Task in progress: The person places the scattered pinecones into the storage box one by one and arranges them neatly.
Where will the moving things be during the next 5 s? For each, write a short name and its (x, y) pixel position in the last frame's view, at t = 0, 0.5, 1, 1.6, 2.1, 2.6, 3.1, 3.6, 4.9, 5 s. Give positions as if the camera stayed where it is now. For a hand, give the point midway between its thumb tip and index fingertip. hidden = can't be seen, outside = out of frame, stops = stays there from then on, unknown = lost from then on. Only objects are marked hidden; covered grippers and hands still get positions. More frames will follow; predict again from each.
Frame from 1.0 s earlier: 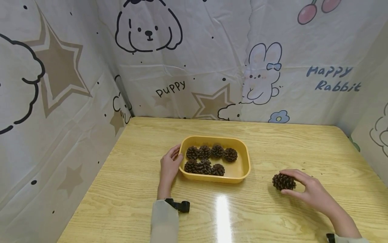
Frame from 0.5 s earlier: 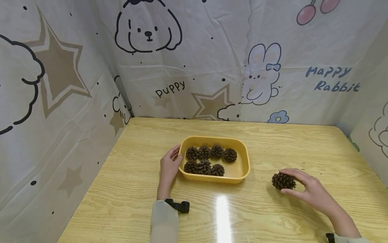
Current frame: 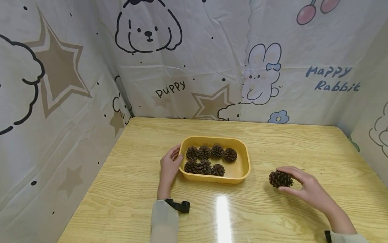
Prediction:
brown pinecone: (281, 180) (277, 177) (272, 173) (266, 169) (261, 166) (254, 164) (246, 164) (240, 164) (234, 167) (235, 167)
right hand: (274, 177) (271, 174) (267, 170) (261, 167) (256, 163) (250, 162) (242, 162) (236, 162) (230, 165) (230, 165)

